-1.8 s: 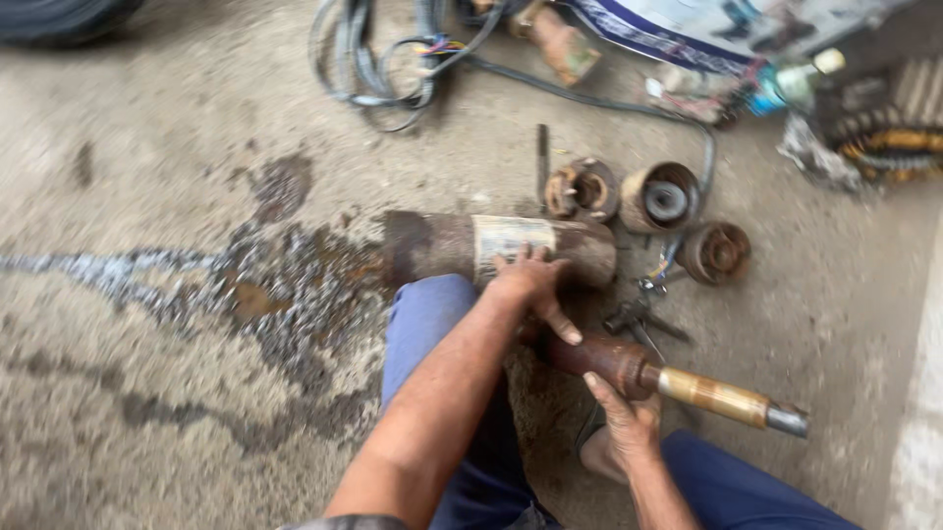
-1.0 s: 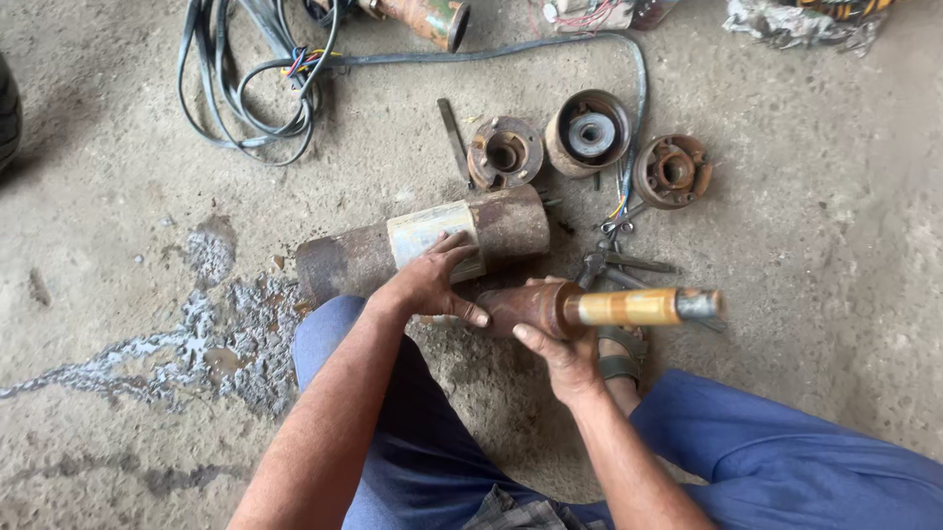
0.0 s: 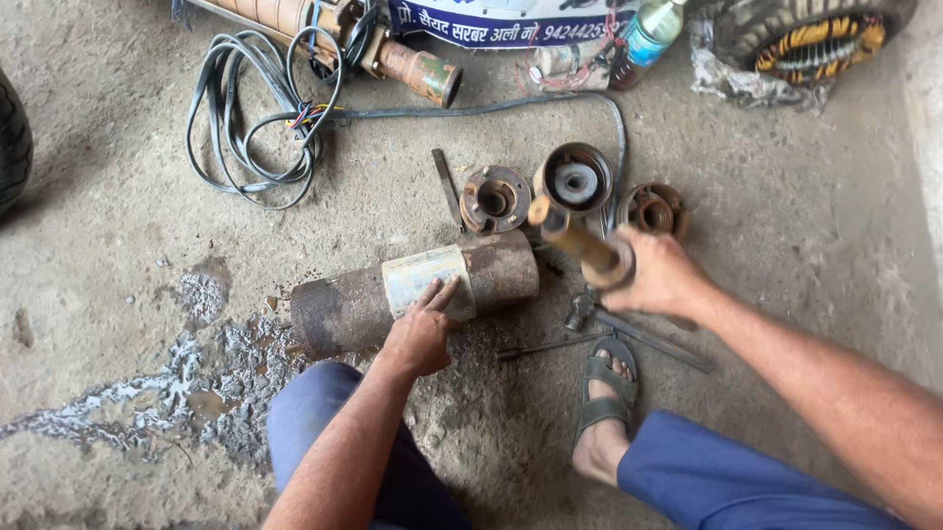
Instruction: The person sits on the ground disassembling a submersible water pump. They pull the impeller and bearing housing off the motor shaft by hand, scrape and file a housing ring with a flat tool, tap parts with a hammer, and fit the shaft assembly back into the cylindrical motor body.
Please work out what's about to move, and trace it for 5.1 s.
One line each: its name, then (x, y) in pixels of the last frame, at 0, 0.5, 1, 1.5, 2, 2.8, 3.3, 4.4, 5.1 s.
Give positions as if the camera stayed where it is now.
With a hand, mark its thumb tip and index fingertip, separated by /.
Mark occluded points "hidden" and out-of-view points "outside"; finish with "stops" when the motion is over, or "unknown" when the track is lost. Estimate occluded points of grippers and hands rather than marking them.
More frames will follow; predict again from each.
rusty cylindrical motor body with pale label: (414, 291) (414, 291) (427, 287) (429, 300) stops
rotor shaft with brass-colored sleeves: (619, 269) (639, 323) (648, 323) (651, 330) (649, 331) (658, 322) (659, 323) (648, 350) (599, 319)
left hand: (428, 342)/(459, 332) (450, 383)/(467, 344) (560, 288)/(553, 217) (552, 313)/(570, 270) (524, 356)/(505, 255) (523, 352)/(512, 257) (531, 347)/(520, 252) (523, 348)/(512, 258) (532, 342)/(516, 249)
right hand: (608, 303)/(617, 247) (636, 353)/(632, 299) (624, 341)/(632, 294) (635, 356)/(628, 293) (633, 352)/(637, 299) (595, 326)/(563, 279) (592, 328)/(559, 286) (636, 373)/(630, 322) (584, 354)/(562, 296)

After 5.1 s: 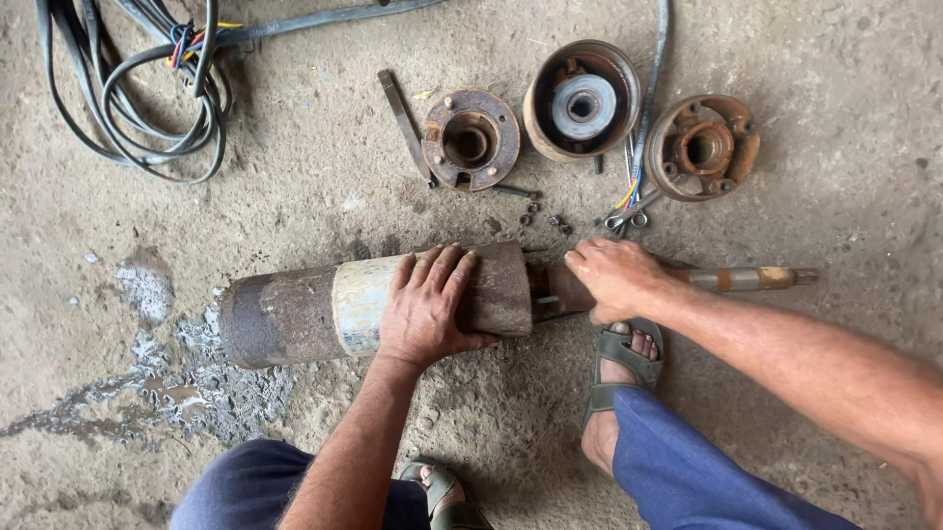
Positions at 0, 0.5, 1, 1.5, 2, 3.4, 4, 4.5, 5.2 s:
rotor shaft with brass-colored sleeves: (619, 281) (580, 277) (562, 285) (552, 287) (543, 279) (545, 286) (573, 285) (544, 288) (542, 288)
left hand: (516, 344)/(490, 218) (516, 343)/(491, 213) (517, 342)/(489, 219) (523, 338)/(494, 220) (529, 335)/(506, 211) (526, 341)/(498, 218) (505, 346)/(479, 231) (510, 345)/(485, 226) (498, 347)/(474, 232)
right hand: (596, 327)/(571, 251) (567, 324)/(553, 238) (631, 302)/(628, 258) (610, 301)/(611, 263) (583, 300)/(578, 270) (585, 299)/(594, 255) (644, 293)/(675, 267) (550, 300)/(573, 266) (623, 300)/(654, 280)

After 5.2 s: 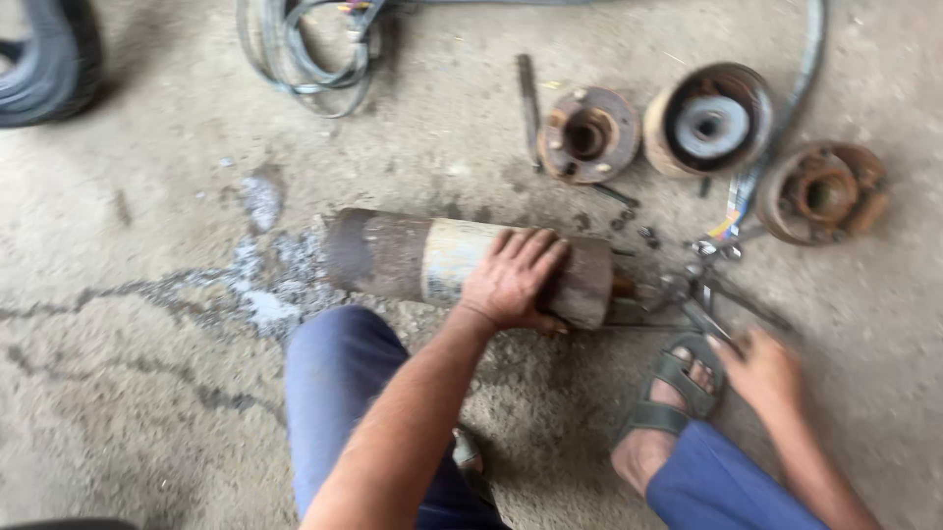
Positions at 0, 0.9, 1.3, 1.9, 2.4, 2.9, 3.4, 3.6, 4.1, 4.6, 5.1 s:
rusty cylindrical motor body with pale label: (469, 265) (460, 266) (460, 266) (460, 266) (460, 266) (464, 267) (464, 289) (465, 291) (468, 286) (468, 306) (563, 353)
rotor shaft with brass-colored sleeves: (623, 287) (623, 287) (623, 287) (623, 287) (623, 287) hidden hidden hidden hidden hidden (469, 341)
T-handle socket wrench: (648, 325) (648, 325) (652, 329) (654, 328) (755, 324) (740, 341) stops
short dark flat chisel: (754, 306) (754, 306) (754, 306) (754, 306) (862, 283) (883, 258) stops
left hand: (570, 333)/(579, 220) (569, 240)/(534, 183) (507, 248)/(476, 191) (508, 282)/(484, 218) (349, 200)/(319, 159) (378, 203)/(353, 232) (340, 204)/(349, 215) (342, 210)/(331, 222) (323, 210)/(324, 223) (289, 265)/(289, 262) (542, 427)/(514, 441)
right hand: (694, 329)/(731, 318) (674, 271)/(699, 256) (598, 332)/(599, 308) (657, 323)/(650, 309) (755, 301)/(776, 297) (577, 255)/(620, 242) (561, 329)/(598, 330) (573, 314)/(602, 323) (572, 295)/(599, 311) (574, 302)/(604, 301) (660, 330)/(658, 337)

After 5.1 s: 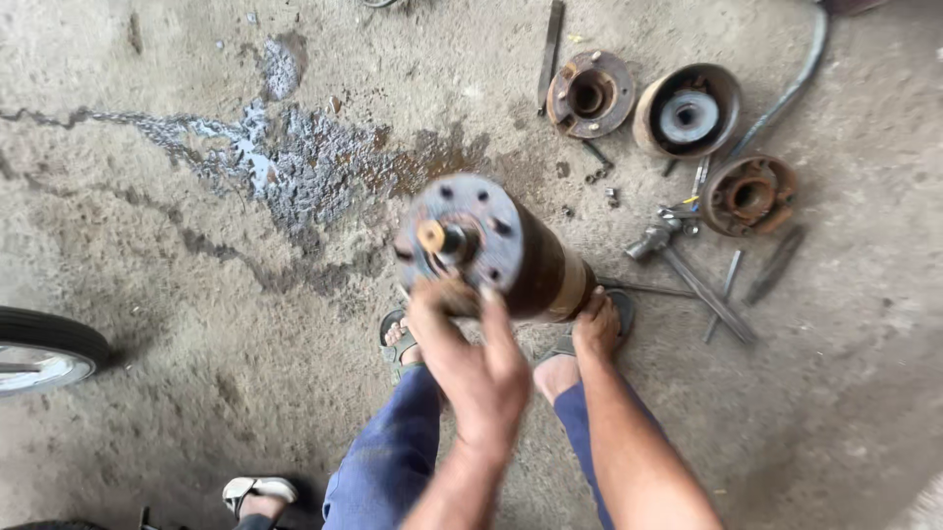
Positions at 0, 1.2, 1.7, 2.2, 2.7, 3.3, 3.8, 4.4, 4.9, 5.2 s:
rusty cylindrical motor body with pale label: (516, 265) (582, 420) (574, 410) (608, 403) (594, 404) (587, 403) (626, 392) (620, 389) (660, 452) (646, 413)
rotor shaft with brass-colored sleeves: (445, 238) (609, 500) (636, 505) outside outside (715, 528) outside (740, 526) (579, 311) (584, 311)
left hand: (488, 290)/(467, 293) (514, 491)/(561, 463) (540, 438)/(584, 423) (593, 434)/(562, 426) (576, 430)/(557, 412) (583, 415)/(556, 410) (605, 387)/(591, 394) (606, 376)/(586, 382) (633, 463)/(609, 449) (622, 433)/(597, 413)
right hand: (596, 275)/(594, 282) (652, 475)/(653, 420) (672, 443)/(649, 404) (660, 411)/(663, 398) (671, 399)/(672, 407) (672, 377)/(658, 406) (671, 382)/(674, 402) (662, 370)/(658, 372) (706, 403)/(700, 405) (705, 387)/(698, 390)

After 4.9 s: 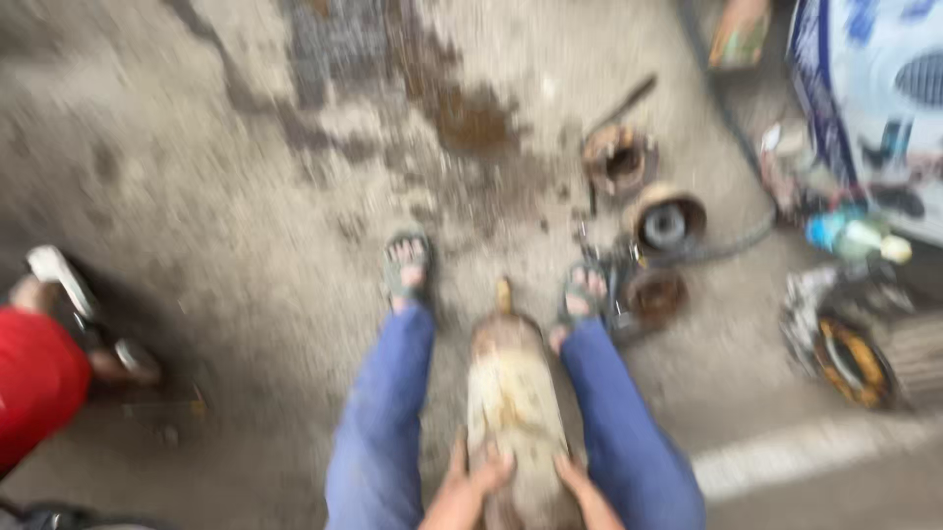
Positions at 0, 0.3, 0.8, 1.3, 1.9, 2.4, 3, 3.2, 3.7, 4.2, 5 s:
rusty cylindrical motor body with pale label: (516, 427) (522, 399) (517, 441) (518, 425) (524, 428) (521, 426) (530, 422) (532, 416) (532, 422) (530, 414) (532, 425)
rotor shaft with brass-colored sleeves: (504, 299) (508, 301) (506, 301) (509, 291) (510, 294) (512, 299) (517, 318) (518, 315) (521, 308) (523, 301) (519, 308)
left hand: (503, 429)/(476, 407) (510, 409)/(485, 381) (508, 445)/(481, 411) (505, 425)/(479, 401) (512, 414)/(487, 393) (513, 410)/(489, 392) (528, 387)/(505, 365) (537, 386)/(504, 351) (533, 390)/(509, 360) (522, 408)/(494, 373) (517, 413)/(497, 380)
right hand: (558, 410)/(545, 406) (562, 400)/(549, 396) (560, 420)/(547, 416) (557, 407)/(534, 416) (559, 399)/(536, 408) (560, 418)/(537, 426) (572, 411)/(537, 401) (574, 397)/(543, 379) (569, 393)/(539, 378) (571, 412)/(541, 406) (572, 417)/(551, 399)

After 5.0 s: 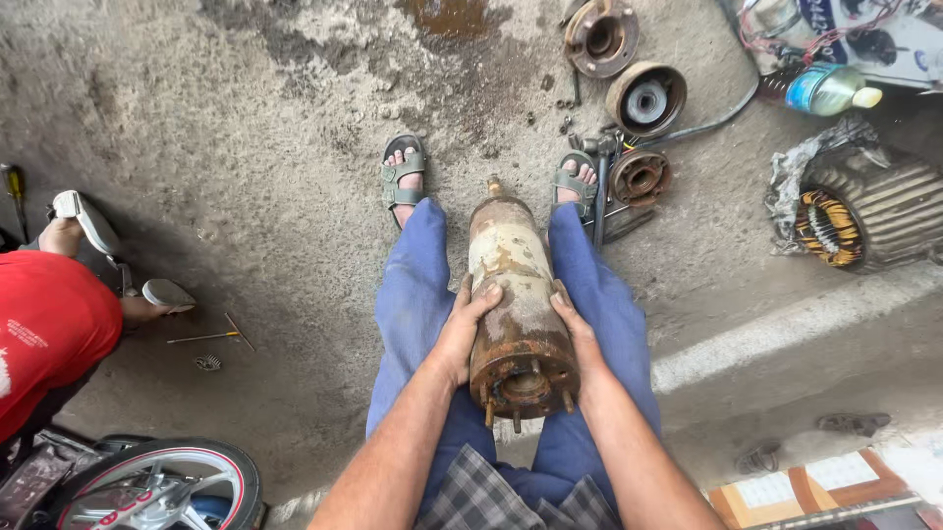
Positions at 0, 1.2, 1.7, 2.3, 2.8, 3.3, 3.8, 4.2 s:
rusty cylindrical motor body with pale label: (516, 299) (512, 298) (513, 293) (523, 267) (519, 265) (513, 256) (502, 218) (511, 227)
rotor shaft with brass-colored sleeves: (495, 188) (492, 185) (490, 184) hidden hidden hidden (518, 260) (528, 300)
left hand: (498, 284)/(481, 266) (492, 290)/(477, 273) (488, 279)/(483, 265) (518, 197)/(536, 199) (505, 213)/(533, 198) (502, 208)/(533, 198) (503, 169)/(526, 175) (510, 211)/(492, 196)
right hand: (551, 284)/(534, 278) (549, 295)/(547, 281) (543, 282)/(537, 261) (536, 202)/(508, 192) (566, 221)/(539, 206) (575, 228)/(549, 212) (557, 206)/(537, 197) (557, 245)/(548, 231)

